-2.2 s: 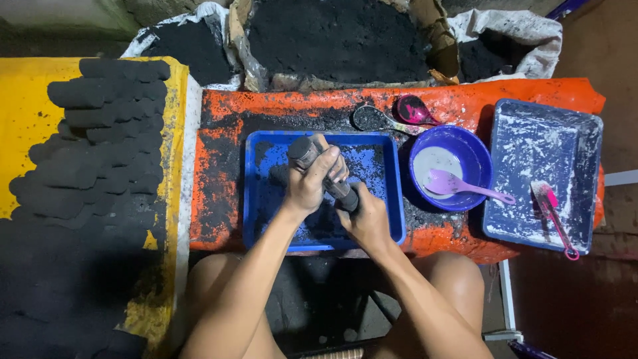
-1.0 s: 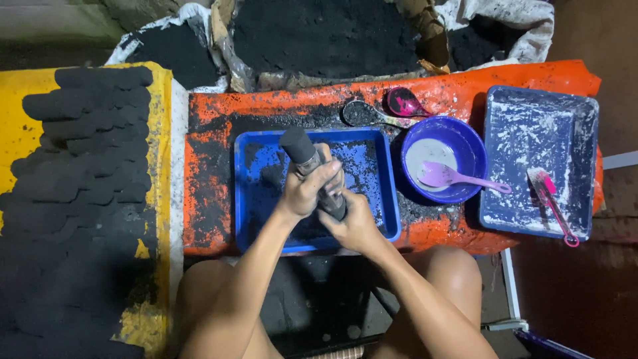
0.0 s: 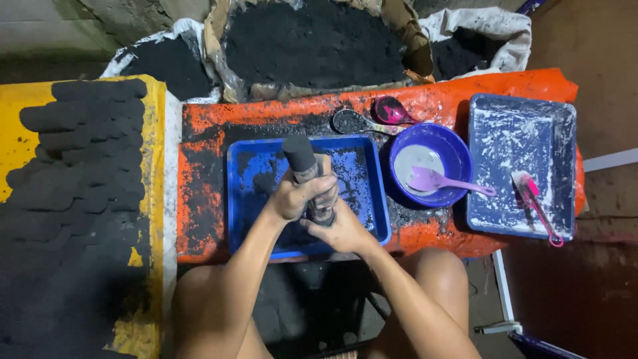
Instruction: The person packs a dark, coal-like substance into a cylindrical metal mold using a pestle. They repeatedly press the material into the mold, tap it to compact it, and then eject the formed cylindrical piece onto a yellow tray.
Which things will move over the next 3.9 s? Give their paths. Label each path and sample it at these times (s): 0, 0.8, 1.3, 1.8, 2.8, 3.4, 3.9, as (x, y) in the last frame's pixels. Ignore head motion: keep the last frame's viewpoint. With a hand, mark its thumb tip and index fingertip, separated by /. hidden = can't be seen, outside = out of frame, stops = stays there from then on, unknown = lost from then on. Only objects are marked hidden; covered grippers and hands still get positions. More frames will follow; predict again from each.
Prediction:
silver metal tube mold: (314, 191) (319, 173) (326, 172) (329, 174) (335, 186) stops
black pestle rod: (323, 219) (343, 200) (354, 193) (357, 193) hidden hidden hidden
black cylindrical charcoal briquette: (298, 153) (297, 137) (294, 145) (287, 144) (328, 165) (342, 166) (340, 165)
left hand: (336, 177)/(324, 191) (305, 155)/(301, 139) (306, 158)/(301, 150) (302, 154)/(294, 149) (336, 168)/(325, 158) (335, 170)/(338, 156) (328, 170)/(335, 157)
right hand: (302, 219)/(302, 208) (321, 197)/(329, 193) (335, 198)/(342, 186) (340, 198)/(346, 185) (335, 164)/(347, 150) (335, 170)/(360, 149) (330, 170)/(355, 146)

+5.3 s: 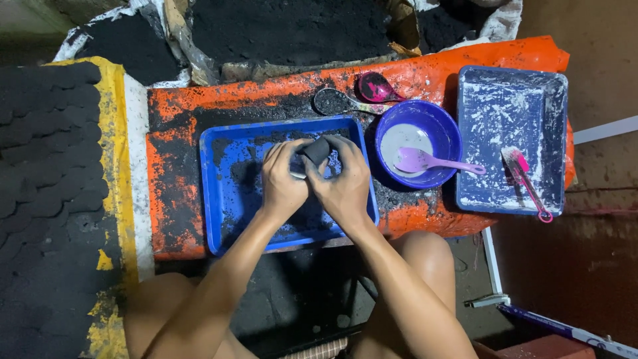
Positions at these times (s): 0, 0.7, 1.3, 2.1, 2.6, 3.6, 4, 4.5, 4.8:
black cylindrical charcoal briquette: (316, 151) (316, 150) (312, 153) (316, 151) (323, 146) (301, 143) (293, 140) (302, 144) (306, 154)
left hand: (306, 159)/(311, 141) (306, 157)/(310, 137) (302, 157)/(310, 144) (303, 156)/(312, 145) (296, 148)/(299, 139) (305, 155)/(300, 134) (293, 152)/(291, 131) (302, 158)/(297, 133) (303, 167)/(304, 142)
right hand: (304, 159)/(325, 136) (306, 157)/(327, 140) (299, 163)/(322, 130) (304, 162)/(324, 135) (311, 154)/(331, 132) (292, 170)/(317, 134) (301, 174)/(313, 125) (315, 146)/(318, 127) (307, 152)/(309, 140)

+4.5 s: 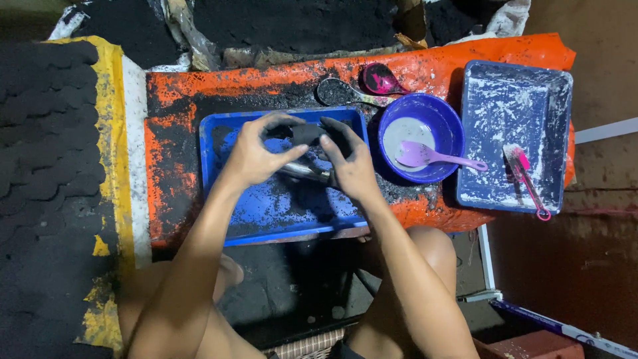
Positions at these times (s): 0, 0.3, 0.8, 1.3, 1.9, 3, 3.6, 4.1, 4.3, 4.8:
silver metal tube mold: (304, 172) (304, 172) (304, 172) (304, 172) (304, 172) (304, 172) (304, 172) (304, 172) (304, 172) (290, 132)
black pestle rod: (334, 179) (334, 179) (334, 179) (334, 179) (334, 179) (334, 179) (334, 179) (334, 179) (328, 180) (321, 172)
black cylindrical charcoal briquette: (307, 134) (311, 144) (309, 143) (304, 161) (191, 291) outside outside outside outside hidden
left hand: (306, 148)/(302, 122) (307, 157)/(309, 131) (313, 167)/(304, 122) (309, 166)/(292, 147) (228, 246)/(194, 230) outside outside (148, 262)/(139, 263) (268, 212)/(268, 206) (299, 152)/(292, 156)
right hand: (321, 136)/(323, 117) (312, 142)/(314, 130) (310, 143)/(315, 137) (301, 159)/(307, 149) (344, 207)/(342, 197) (332, 239)/(336, 213) (332, 237)/(332, 214) (334, 209)/(335, 176) (338, 198)/(331, 173) (309, 180)/(320, 166)

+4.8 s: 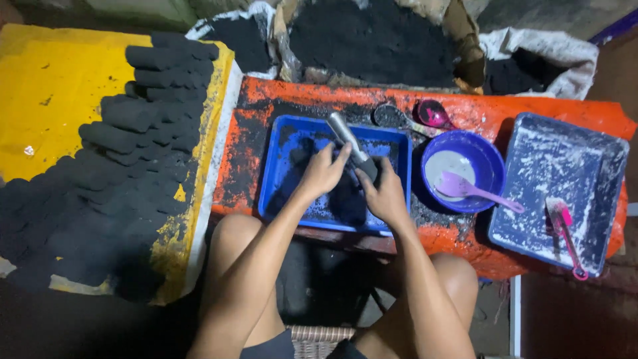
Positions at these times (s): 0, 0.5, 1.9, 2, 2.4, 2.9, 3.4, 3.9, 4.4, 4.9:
silver metal tube mold: (346, 138) (301, 104) (281, 110) (287, 108) (319, 118) (287, 121) (312, 133) (327, 139) (329, 137) (317, 140)
black pestle rod: (367, 169) (341, 112) (358, 110) (360, 111) (350, 111) (363, 137) (362, 127) stops
left hand: (354, 145)/(345, 152) (308, 92)/(316, 107) (274, 89)/(291, 101) (288, 89)/(294, 103) (357, 129)/(339, 124) (280, 89)/(294, 110) (312, 111)/(321, 133) (339, 123)/(330, 142) (336, 119)/(335, 134) (332, 113)/(328, 129)
right hand: (357, 169)/(368, 163) (340, 168)/(341, 167) (362, 166)/(367, 154) (369, 160)/(369, 153) (363, 153)/(353, 157) (378, 178)/(384, 163) (341, 187)/(328, 154) (339, 180)/(338, 157) (355, 149)/(347, 158) (339, 179)/(331, 160)

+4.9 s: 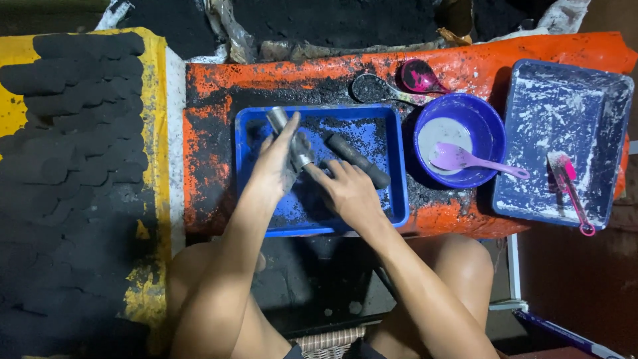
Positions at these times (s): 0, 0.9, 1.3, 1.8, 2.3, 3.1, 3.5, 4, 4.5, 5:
silver metal tube mold: (289, 138) (297, 145) (284, 143) (286, 137) (288, 137) (285, 137) (278, 135) (305, 138) (279, 140) (273, 143)
left hand: (300, 114)/(299, 130) (299, 116)/(302, 136) (285, 113)/(285, 129) (292, 110)/(289, 116) (289, 107)/(295, 121) (296, 111)/(288, 120) (274, 108)/(276, 115) (311, 114)/(309, 114) (274, 108)/(273, 125) (271, 117)/(261, 128)
right hand: (324, 185)/(310, 167) (311, 172)/(319, 175) (321, 174)/(317, 164) (314, 179)/(306, 168) (303, 180)/(304, 166) (325, 189)/(310, 167) (298, 190)/(294, 172) (330, 157)/(327, 167) (319, 159)/(318, 169) (320, 184)/(304, 161)

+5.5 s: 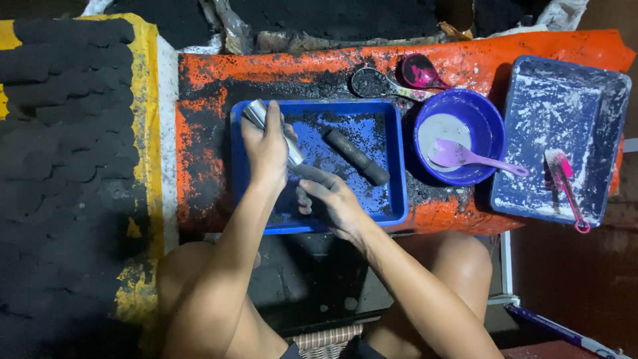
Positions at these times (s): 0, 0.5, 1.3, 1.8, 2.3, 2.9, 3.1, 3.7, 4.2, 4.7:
silver metal tube mold: (274, 134) (302, 132) (306, 130) (303, 125) (315, 130) (293, 127) (292, 126) (307, 130) (308, 129) (288, 118)
left hand: (275, 101)/(275, 111) (300, 102)/(299, 106) (304, 110)/(306, 123) (310, 107)/(303, 108) (316, 101)/(293, 121) (295, 102)/(288, 110) (296, 100)/(287, 102) (307, 107)/(302, 106) (321, 111)/(309, 103) (291, 97)/(278, 92)
right hand: (300, 183)/(292, 172) (325, 152)/(329, 160) (324, 157)/(325, 152) (322, 157)/(320, 161) (332, 152)/(342, 154) (305, 179)/(307, 156) (312, 171)/(310, 164) (316, 181)/(329, 160) (332, 159)/(333, 176) (319, 157)/(318, 149)

